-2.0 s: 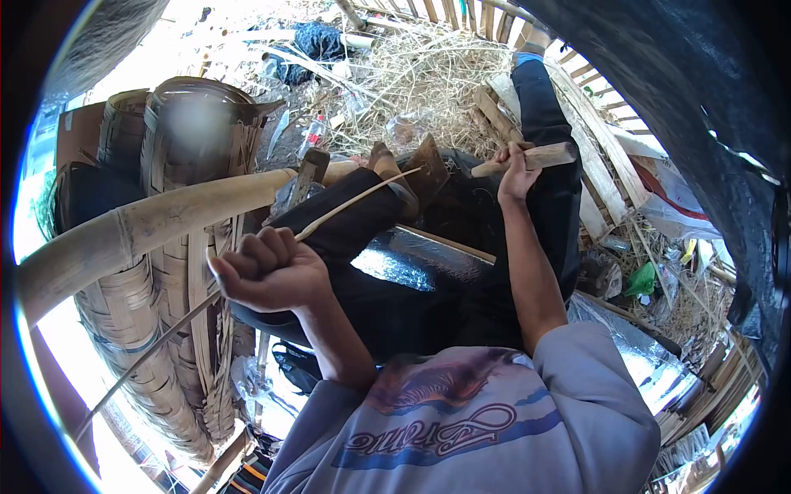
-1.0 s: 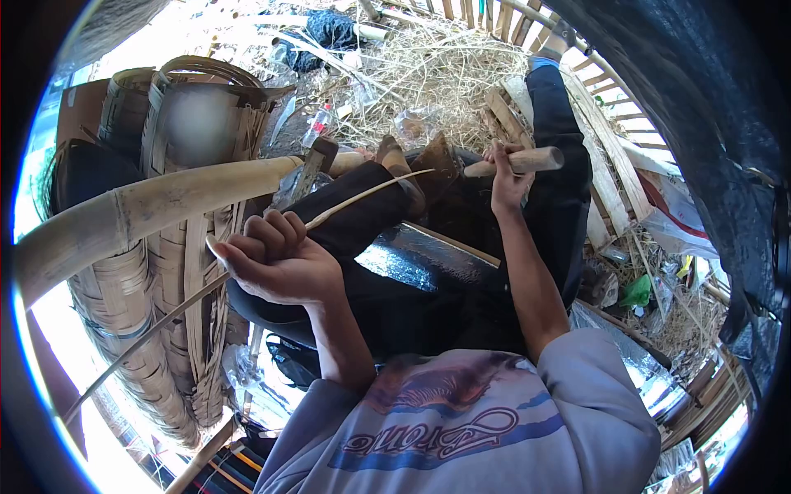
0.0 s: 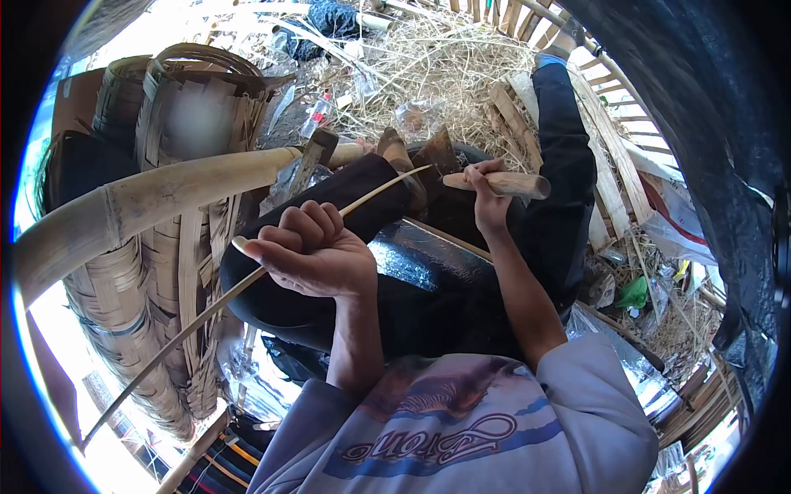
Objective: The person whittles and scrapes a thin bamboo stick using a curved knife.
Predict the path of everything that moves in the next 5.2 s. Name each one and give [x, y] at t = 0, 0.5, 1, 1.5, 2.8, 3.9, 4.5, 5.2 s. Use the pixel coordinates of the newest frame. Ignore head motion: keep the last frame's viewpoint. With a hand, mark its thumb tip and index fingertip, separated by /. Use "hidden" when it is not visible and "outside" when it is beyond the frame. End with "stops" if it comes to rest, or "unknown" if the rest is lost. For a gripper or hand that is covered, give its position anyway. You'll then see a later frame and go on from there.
right hand: [469, 169]/[477, 174] [454, 177]/[461, 183] [457, 171]/[464, 175] [460, 179]/[466, 183] [466, 172]/[473, 177] [462, 165]/[469, 170] [465, 169]/[471, 176] [457, 175]/[464, 177]

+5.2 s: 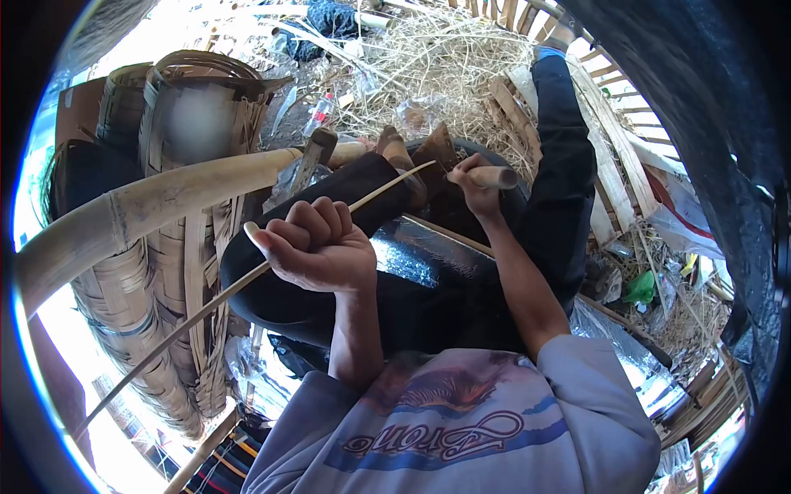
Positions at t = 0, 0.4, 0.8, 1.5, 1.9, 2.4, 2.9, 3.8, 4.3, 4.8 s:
curved knife with long wooden handle: [476, 177] [487, 167] [495, 165] [487, 159] [486, 170] [483, 152] [476, 164] [473, 166] [491, 163] [492, 186]
right hand: [454, 171]/[461, 173] [466, 160]/[473, 162] [482, 154]/[486, 158] [467, 153]/[472, 155] [469, 164]/[475, 169] [463, 149]/[468, 152] [456, 158]/[461, 164] [449, 166]/[456, 171] [471, 152]/[475, 159] [473, 174]/[475, 182]

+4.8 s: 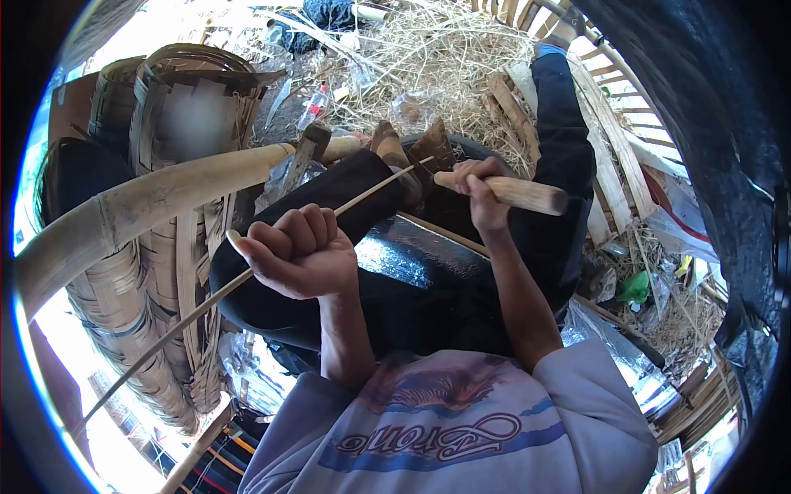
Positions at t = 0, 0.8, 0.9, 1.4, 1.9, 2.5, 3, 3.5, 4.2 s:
curved knife with long wooden handle: [489, 189] [481, 160] [485, 170] [473, 175] [487, 184] [485, 184] [467, 183] [479, 183] [478, 187]
right hand: [471, 176]/[473, 184] [465, 150]/[469, 154] [466, 159]/[472, 163] [458, 163]/[462, 169] [474, 169]/[476, 174] [466, 175]/[471, 179] [451, 171]/[457, 176] [456, 170]/[462, 177] [458, 171]/[463, 176]

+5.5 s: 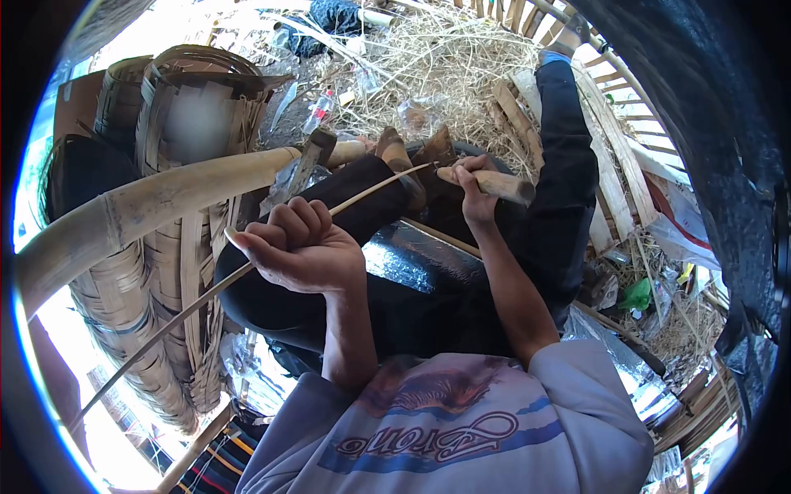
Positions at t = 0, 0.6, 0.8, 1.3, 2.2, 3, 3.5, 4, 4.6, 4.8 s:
thin bamboo stick: [245, 269] [247, 271] [250, 272] [253, 271] [256, 274] [264, 275] [257, 274] stops
curved knife with long wooden handle: [477, 180] [484, 191] [483, 176] [480, 172] [487, 165] [495, 165] [495, 177] [486, 163] [510, 203] [519, 248]
left hand: [229, 233]/[279, 246] [234, 231]/[284, 251] [236, 236]/[287, 251] [239, 240]/[294, 250] [243, 245]/[299, 251] [250, 255]/[305, 259] stops
right hand: [458, 171]/[464, 176] [467, 176]/[470, 182] [467, 168]/[472, 173] [464, 167]/[468, 172] [468, 160]/[472, 161] [483, 156]/[487, 163] [466, 167]/[474, 172] [471, 158]/[475, 162] [495, 200]/[499, 205] [506, 244]/[512, 246]

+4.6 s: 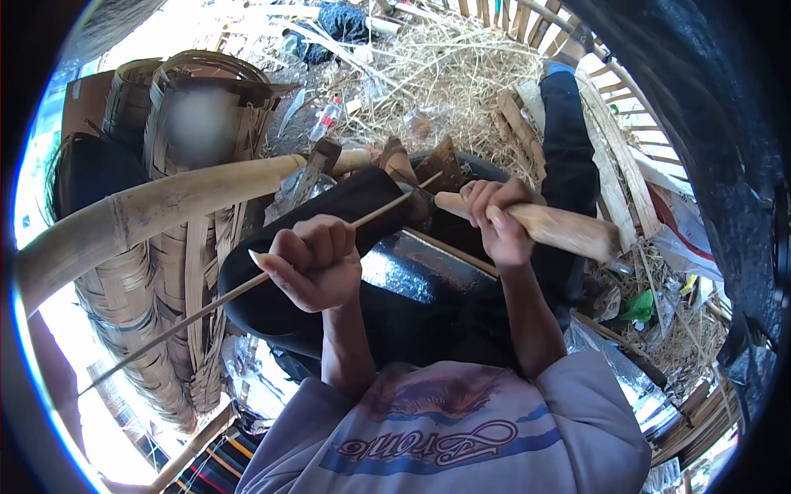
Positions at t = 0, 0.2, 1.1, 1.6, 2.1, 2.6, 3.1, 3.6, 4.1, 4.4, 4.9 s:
thin bamboo stick: [256, 280] [257, 279] [253, 278] [258, 281] [257, 284] [257, 284] [258, 286] [271, 297] [283, 304] stops
curved knife with long wooden handle: [506, 217] [511, 263] [483, 201] [507, 208] [514, 268] [501, 291] [512, 283] [536, 250] [548, 272] stops
left hand: [249, 262]/[301, 269] [248, 260]/[301, 266] [250, 261]/[306, 266] [259, 259]/[315, 264] [254, 263]/[309, 268] [253, 264]/[306, 267] [256, 265]/[308, 269] [274, 276]/[321, 271] [284, 288]/[328, 280] stops
right hand: [491, 214]/[495, 219] [498, 259]/[504, 261] [472, 191]/[478, 196] [493, 210]/[497, 210] [518, 283]/[519, 277] [492, 318]/[503, 301] [504, 312]/[513, 299] [593, 242]/[574, 243] [595, 279]/[576, 272] [578, 293]/[561, 280] [542, 281]/[536, 270]

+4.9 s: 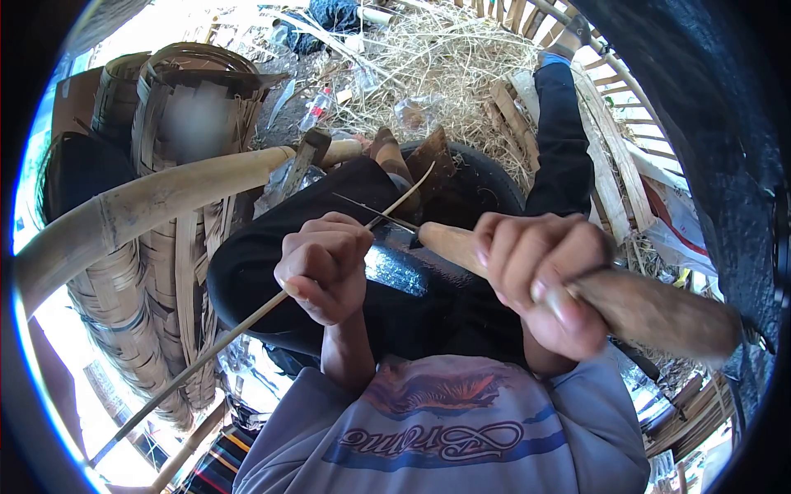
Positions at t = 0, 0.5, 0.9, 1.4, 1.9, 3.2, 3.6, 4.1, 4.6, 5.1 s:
thin bamboo stick: [272, 303] [275, 305] [267, 295] [265, 296] [254, 288] [251, 287] [250, 286] [244, 278] [230, 285] [229, 284]
curved knife with long wooden handle: [545, 270] [545, 261] [524, 253] [490, 213] [522, 268] [495, 244] [491, 208] [484, 220] [496, 266] [487, 251]
left hand: [273, 291]/[320, 276] [279, 287]/[322, 275] [269, 280]/[316, 273] [262, 278]/[313, 271] [249, 270]/[303, 266] [242, 265]/[293, 262] [239, 264]/[293, 265] [230, 258]/[283, 255] [235, 279]/[282, 248] [243, 279]/[289, 248]
right hand: [540, 282]/[534, 269] [543, 277]/[536, 272] [499, 242]/[507, 248] [467, 202]/[473, 208] [535, 287]/[526, 276] [464, 247]/[472, 245] [462, 196]/[468, 202] [461, 203]/[469, 208] [505, 279]/[496, 270] [462, 242]/[468, 241]

